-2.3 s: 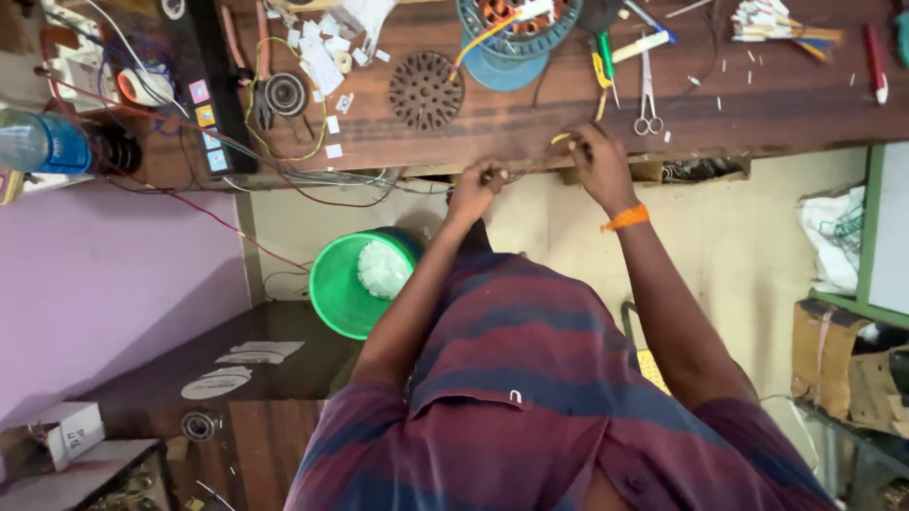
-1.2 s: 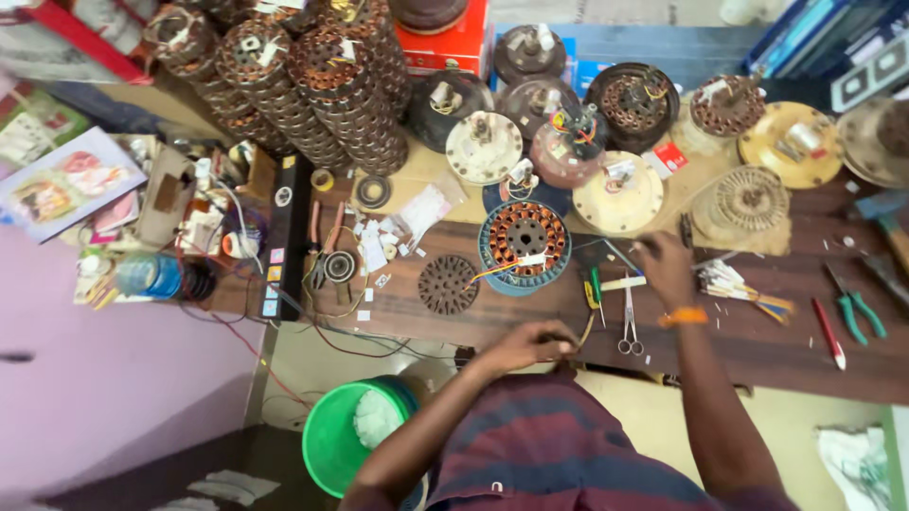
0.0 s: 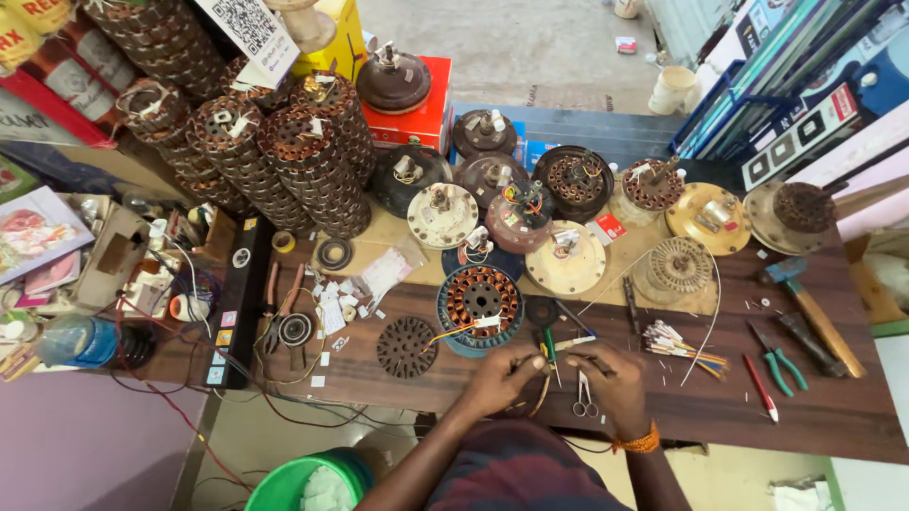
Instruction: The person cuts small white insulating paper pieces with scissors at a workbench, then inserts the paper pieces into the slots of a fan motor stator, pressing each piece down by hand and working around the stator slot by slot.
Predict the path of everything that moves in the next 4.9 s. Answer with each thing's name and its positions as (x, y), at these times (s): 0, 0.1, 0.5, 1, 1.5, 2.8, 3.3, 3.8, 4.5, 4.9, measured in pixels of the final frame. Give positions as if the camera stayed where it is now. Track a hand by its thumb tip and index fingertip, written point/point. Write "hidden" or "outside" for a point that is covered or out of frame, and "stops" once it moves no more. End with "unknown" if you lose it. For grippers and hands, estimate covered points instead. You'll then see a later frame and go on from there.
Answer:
yellow-handled blade with red lead: (544, 348) (544, 348) (544, 348) (544, 348) (544, 348) (590, 319) (531, 267) (498, 270) stops
thin black test wire: (585, 447) (582, 451) (569, 445) (560, 441) (550, 437) (426, 414) (435, 380) (438, 365) (442, 358) (443, 360)
left hand: (541, 362)/(544, 365) (537, 368)/(540, 371) (515, 373)/(516, 370) (508, 392)/(510, 380) (425, 384)/(429, 377) (369, 358)/(373, 358) (400, 318)/(403, 321) (441, 295)/(440, 289) (476, 290)/(480, 284) (477, 288)/(479, 285)
right hand: (574, 359)/(573, 350) (575, 364)/(573, 356) (555, 376)/(557, 369) (531, 388)/(526, 389) (608, 384)/(600, 390) (602, 325)/(589, 319) (509, 276)/(508, 269) (477, 283)/(480, 280) (480, 275)/(488, 271) (481, 276)/(488, 273)

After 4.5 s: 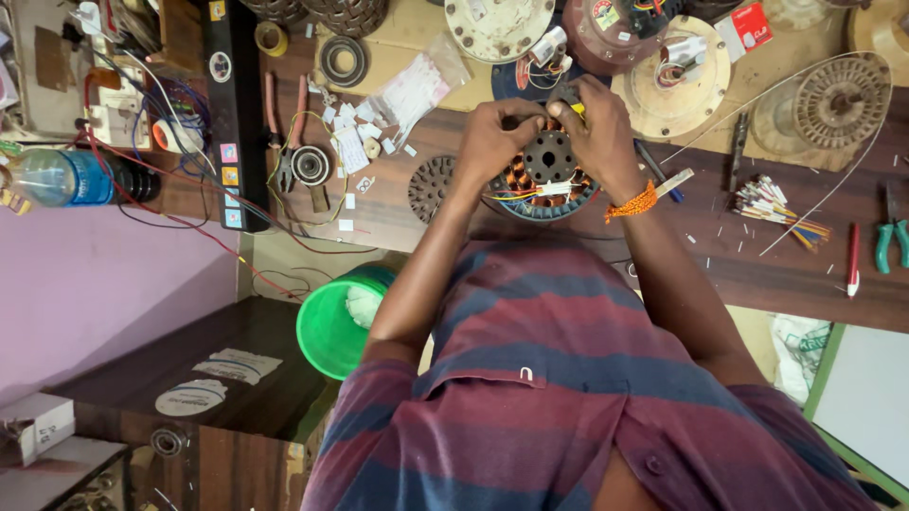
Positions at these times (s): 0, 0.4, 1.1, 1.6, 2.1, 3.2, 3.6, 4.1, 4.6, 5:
yellow-handled blade with red lead: (575, 105) (577, 105) (622, 105) (568, 117) (565, 114) (568, 108) (561, 114) stops
right hand: (552, 104)/(563, 97) (553, 105)/(563, 99) (622, 110)/(614, 104) (571, 118)/(567, 119) (571, 117)/(566, 123) (572, 114)/(567, 122) (566, 122)/(564, 127) stops

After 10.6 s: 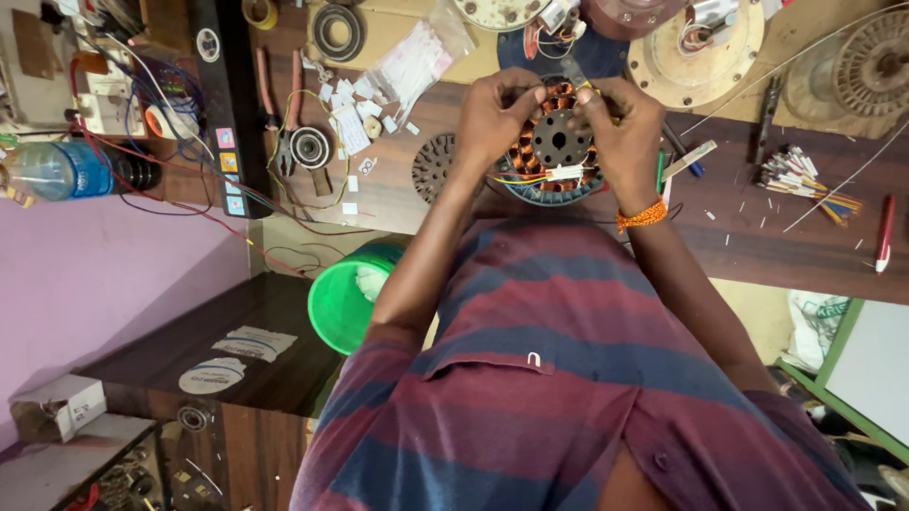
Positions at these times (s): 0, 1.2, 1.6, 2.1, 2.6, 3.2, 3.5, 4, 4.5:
left hand: (542, 90)/(545, 92) (545, 92)/(541, 91) (545, 93)/(543, 92) (546, 92)/(542, 91) (542, 82)/(541, 79) (535, 105)/(532, 75) (539, 100)/(542, 99) stops

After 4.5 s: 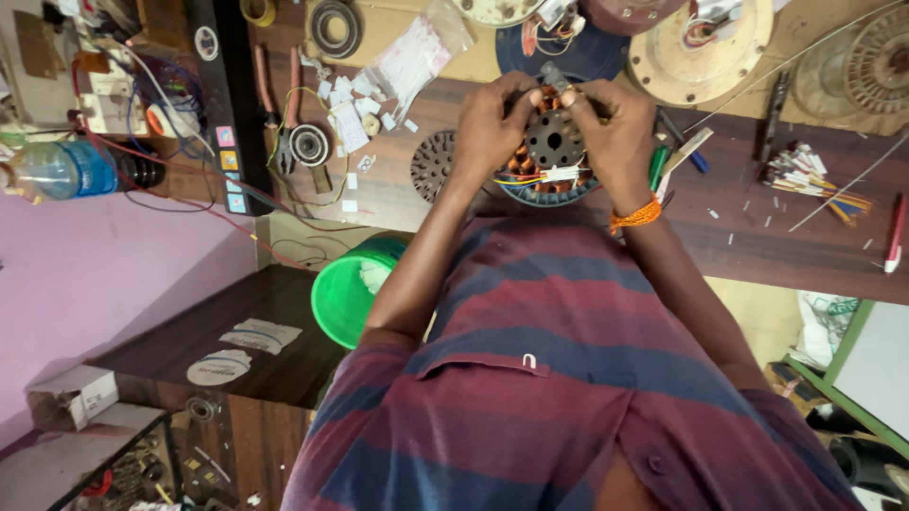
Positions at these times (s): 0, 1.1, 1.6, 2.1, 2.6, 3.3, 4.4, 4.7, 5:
yellow-handled blade with red lead: (562, 87) (574, 94) (592, 48) (601, 52) (615, 110) (582, 131) (609, 70) (668, 115) (633, 163)
thin black test wire: (493, 196) (494, 194) (495, 197) (497, 199) (499, 202) (504, 207) (497, 200) (474, 174) (445, 154)
left hand: (537, 93)/(536, 94) (532, 93)/(535, 96) (478, 91)/(462, 46) (452, 110)/(449, 103) (506, 124)/(512, 121) (515, 118)/(524, 118) (488, 100)/(493, 93) (463, 94)/(464, 80) (426, 88)/(427, 74)
right hand: (569, 95)/(565, 100) (582, 100)/(577, 102) (593, 51)/(592, 57) (600, 45)/(590, 62) (615, 111)/(612, 101) (576, 132)/(580, 119) (580, 57)/(579, 60) (628, 115)/(633, 120) (636, 168)/(646, 156)

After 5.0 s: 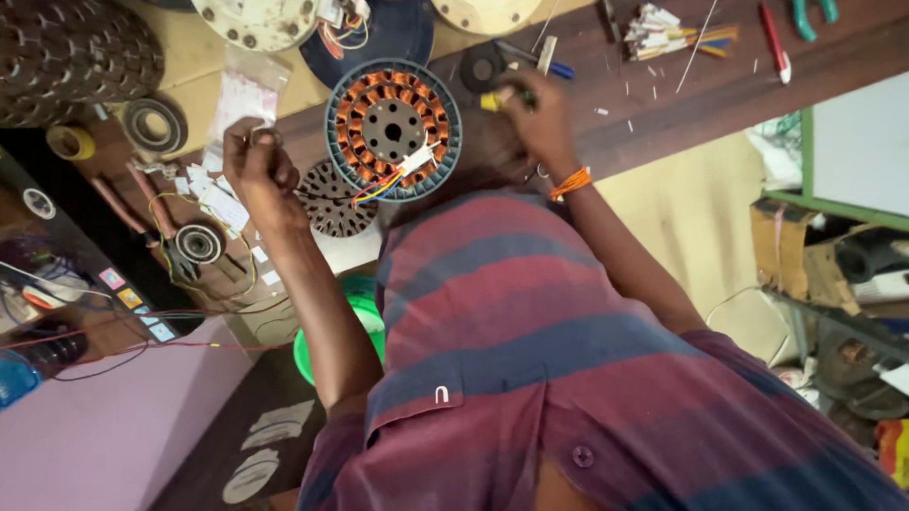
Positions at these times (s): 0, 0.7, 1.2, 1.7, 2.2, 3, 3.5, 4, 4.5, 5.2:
steel scissors: (537, 170) (558, 141) (631, 72) (573, 170) (697, 82) (312, 64) (357, 40) (308, 104) (303, 105) (306, 93)
yellow-handled blade with red lead: (493, 101) (487, 59) stops
thin black test wire: (320, 185) (327, 180) (347, 156) (346, 148) (348, 137) (347, 137) (351, 132) (349, 135) (353, 131) (353, 127)
left hand: (261, 134)/(256, 121) (287, 101)/(296, 94) (351, 81)/(350, 72) (353, 62)/(357, 64) (353, 59)/(357, 54) (351, 53)/(361, 40) (358, 54)/(359, 46) (358, 50)/(359, 56) (358, 48)/(356, 49) (356, 49)/(353, 48)
right hand: (509, 101)/(513, 84) (557, 151)/(566, 109) (738, 76)/(712, 84) (615, 128)/(584, 143) (698, 79)/(696, 68) (410, 20)/(386, 10) (424, 18)/outside (404, 47)/(381, 42) (392, 41)/(374, 38) (394, 43)/(373, 40)

